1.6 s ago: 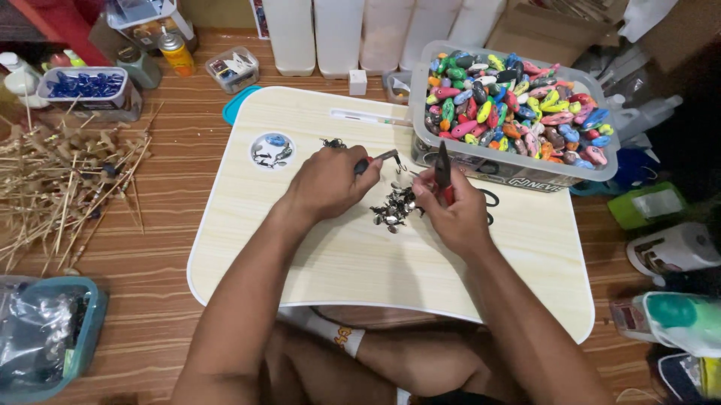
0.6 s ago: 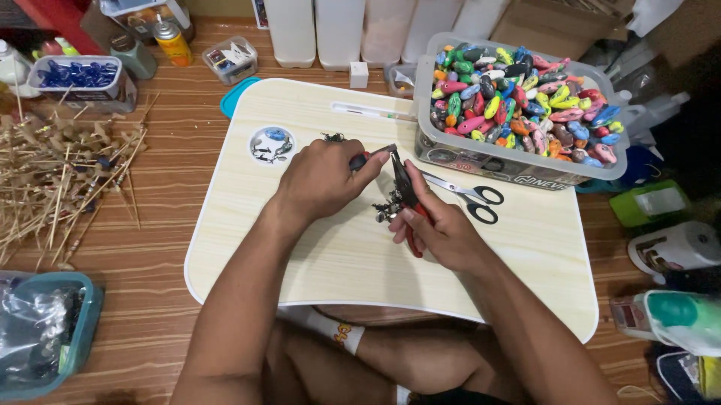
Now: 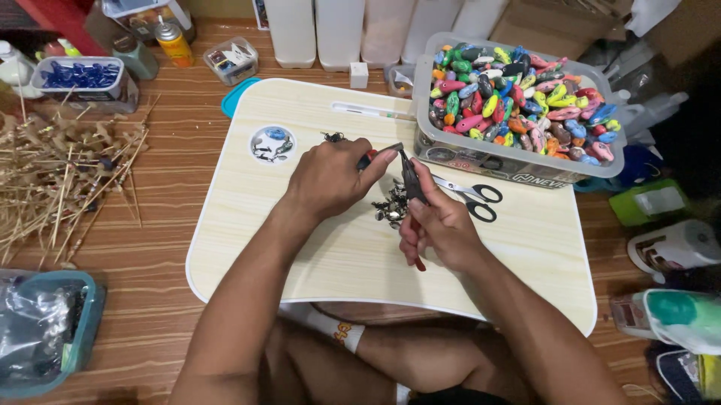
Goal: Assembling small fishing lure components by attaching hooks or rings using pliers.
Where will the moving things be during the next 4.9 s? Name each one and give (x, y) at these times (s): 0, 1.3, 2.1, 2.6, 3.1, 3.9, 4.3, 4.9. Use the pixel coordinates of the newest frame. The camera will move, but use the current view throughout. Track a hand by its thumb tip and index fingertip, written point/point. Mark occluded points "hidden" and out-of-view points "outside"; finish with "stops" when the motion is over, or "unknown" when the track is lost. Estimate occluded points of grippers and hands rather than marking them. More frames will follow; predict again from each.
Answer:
pliers with red and dark blue handles: (375, 156) (355, 155) (372, 179) (372, 178) (371, 171) (386, 171) (383, 170) (391, 179)
red-handled long-nose pliers: (415, 198) (432, 197) (440, 199) (439, 200) (456, 190) (479, 177) stops
fishing hook with ring and spinner blade: (401, 155) (381, 166) (399, 190) (399, 190) (400, 183) (437, 186) stops
left hand: (389, 156)/(365, 163) (371, 154)/(346, 162) (388, 183)/(363, 187) (387, 183)/(364, 188) (389, 174)/(362, 187) (403, 180)/(388, 175) (400, 178)/(389, 179) (408, 182)/(399, 191)
right hand: (416, 203)/(414, 159) (428, 208)/(410, 182) (452, 209)/(438, 192) (447, 211)/(433, 196) (450, 197)/(444, 183) (446, 177)/(442, 184) (450, 179)/(445, 185) (448, 184)/(443, 190)

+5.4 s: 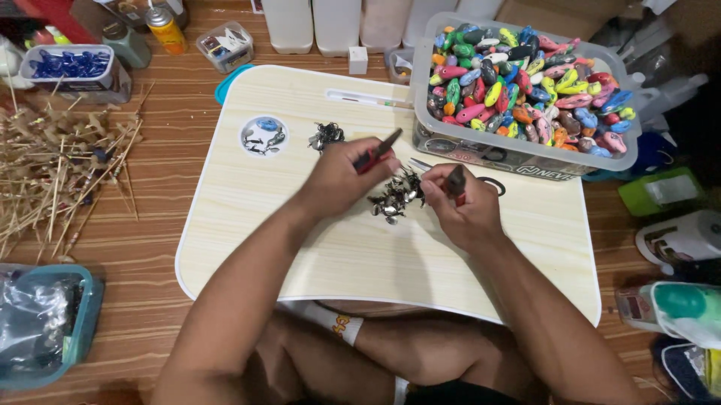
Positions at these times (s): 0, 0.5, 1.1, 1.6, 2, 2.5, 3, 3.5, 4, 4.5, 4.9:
pliers with red and dark blue handles: (373, 154) (318, 123) (341, 135) (318, 121) (337, 126) (384, 163) (384, 158) (387, 169) (384, 172) (361, 147) (355, 142)
red-handled long-nose pliers: (455, 187) (469, 173) (437, 186) (436, 187) (454, 184) (456, 193) (444, 192) (452, 191) (449, 193) (442, 178) (423, 198)
fishing hook with ring and spinner blade: (402, 171) (342, 148) hidden hidden hidden hidden hidden hidden hidden hidden hidden
fishing hook with ring and spinner blade: hidden hidden hidden hidden hidden (419, 174) (412, 175) (422, 170) (419, 171) (393, 148) (386, 143)
small bunch of dark hooks with spinner blades: (327, 137) (327, 137) (332, 140) (335, 141) (354, 151) (342, 141) stops
left hand: (399, 166)/(391, 174) (327, 135)/(319, 130) (342, 147)/(336, 131) (322, 135)/(319, 125) (348, 141)/(339, 127) (414, 170)/(413, 177) (406, 166)/(406, 169) (389, 168)/(393, 184) (395, 178)/(383, 189) (376, 152)/(352, 160) (371, 143)/(347, 155)
right hand: (423, 187)/(425, 183) (452, 181)/(448, 168) (431, 194)/(432, 178) (431, 200)/(433, 186) (435, 185)/(440, 180) (427, 179)/(431, 176) (415, 180)/(421, 180) (428, 177)/(433, 182) (425, 178)/(429, 182) (426, 194)/(425, 165) (419, 215)/(409, 158)

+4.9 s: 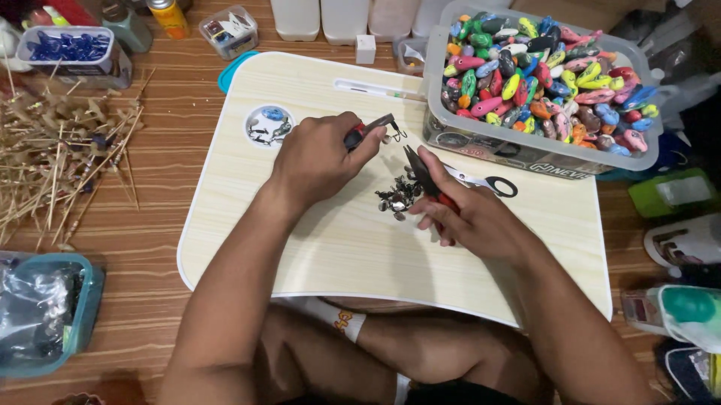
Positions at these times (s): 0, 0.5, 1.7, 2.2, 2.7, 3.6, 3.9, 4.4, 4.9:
pliers with red and dark blue handles: (364, 132) (372, 141) (368, 136) (368, 159) (372, 167) (368, 142) (370, 145) (383, 159) (401, 166)
red-handled long-nose pliers: (433, 191) (422, 187) (423, 193) (464, 184) (448, 195) (457, 176) (451, 174) (459, 180) (479, 159)
fishing hook with ring and spinner blade: (397, 134) (404, 140) (401, 136) (400, 174) (405, 181) (402, 148) (403, 153) (422, 164) (439, 172)
left hand: (381, 134)/(355, 146) (392, 144)/(364, 152) (386, 135)/(359, 145) (385, 165)/(360, 160) (390, 176)/(366, 170) (388, 142)/(363, 155) (390, 146)/(365, 159) (403, 151)/(385, 169) (426, 180)/(428, 170)
right hand: (429, 209)/(419, 149) (418, 198)/(414, 144) (413, 213)/(414, 145) (468, 195)/(447, 167) (457, 208)/(432, 181) (448, 197)/(442, 142) (428, 191)/(425, 170) (429, 172)/(433, 170) (458, 162)/(452, 175)

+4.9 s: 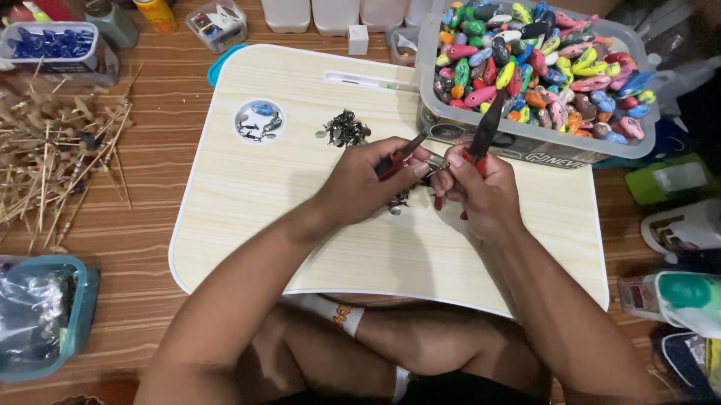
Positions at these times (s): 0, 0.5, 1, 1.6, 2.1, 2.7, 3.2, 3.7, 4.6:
pliers with red and dark blue handles: (397, 159) (391, 152) (386, 148) (392, 151) (384, 149) (384, 153) (383, 153) (385, 155) (365, 136)
red-handled long-nose pliers: (477, 151) (474, 167) (461, 186) (472, 167) (459, 172) (456, 175) (445, 179) (437, 184) (482, 161)
fishing hook with ring and spinner blade: (436, 164) (429, 167) (419, 170) (427, 174) (411, 147) (406, 154) (400, 156) (403, 163) hidden
left hand: (422, 173)/(424, 162) (419, 165)/(419, 164) (412, 162)/(412, 158) (414, 174)/(416, 168) (401, 159)/(415, 140) (407, 163)/(417, 139) (400, 165)/(414, 147) (399, 162)/(414, 150) (378, 152)/(379, 138)
right hand: (454, 154)/(449, 168) (436, 168)/(437, 171) (422, 180)/(430, 174) (437, 176)/(437, 172) (460, 192)/(450, 157) (458, 194)/(442, 161) (442, 192)/(426, 165) (426, 194)/(418, 178) (465, 171)/(466, 147)

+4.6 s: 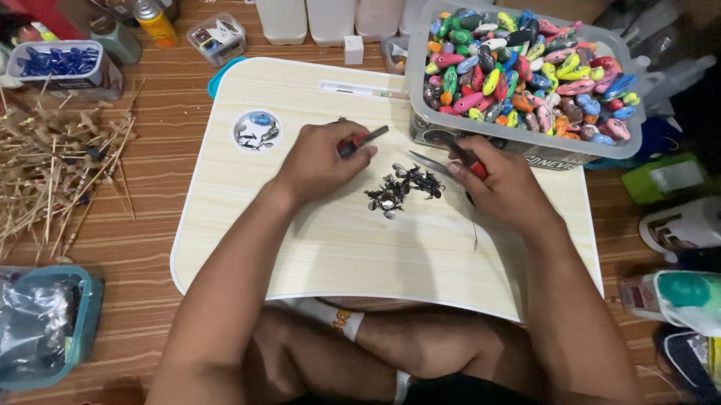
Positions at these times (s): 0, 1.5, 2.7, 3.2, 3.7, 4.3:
pliers with red and dark blue handles: (356, 142) (379, 154) (373, 161) (380, 172) (380, 178) (401, 175)
red-handled long-nose pliers: (470, 162) (450, 180) (457, 161) (454, 152) (454, 154) (446, 194)
left hand: (369, 156)/(369, 143) (400, 162)/(399, 162) (374, 174)/(377, 159) (368, 186)/(382, 172) (368, 189)/(377, 178) (424, 191)/(417, 179)
right hand: (454, 172)/(454, 150) (417, 191)/(422, 181) (447, 176)/(445, 166) (438, 172)/(440, 158) (444, 170)/(443, 159) (411, 183)/(426, 174)

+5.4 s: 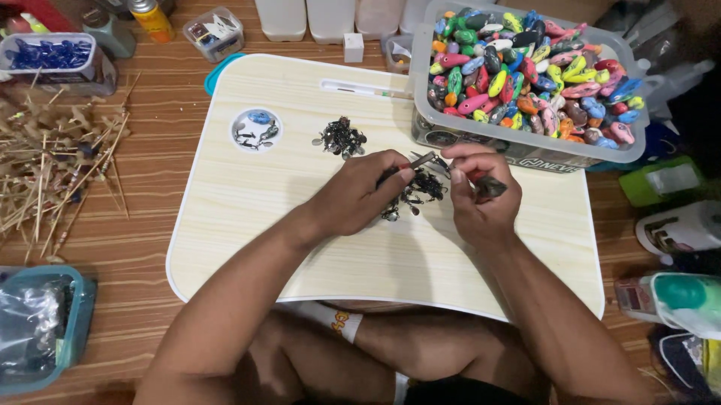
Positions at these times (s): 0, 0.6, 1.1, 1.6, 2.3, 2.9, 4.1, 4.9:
pliers with red and dark blue handles: (403, 170) (403, 173) (391, 166) (371, 157) (384, 167) (387, 174) (382, 170) (381, 167)
red-handled long-nose pliers: (484, 185) (479, 189) (465, 182) (456, 159) (465, 169) (476, 166) (460, 182) (444, 175)
fishing hook with ring and spinner blade: (442, 165) (440, 167) (428, 163) (410, 159) (420, 166) (424, 172) (414, 169) (413, 166)
left hand: (408, 176)/(411, 178) (411, 180)/(409, 185) (404, 167)/(391, 176) (386, 159)/(366, 169) (397, 172)/(377, 174) (403, 178)/(384, 193) (393, 173)/(376, 182) (394, 173)/(375, 179)
right hand: (455, 168)/(460, 171) (451, 171)/(458, 174) (436, 172)/(442, 168) (424, 186)/(436, 154) (430, 173)/(446, 154) (441, 172)/(456, 148) (429, 179)/(435, 161) (418, 179)/(423, 180)

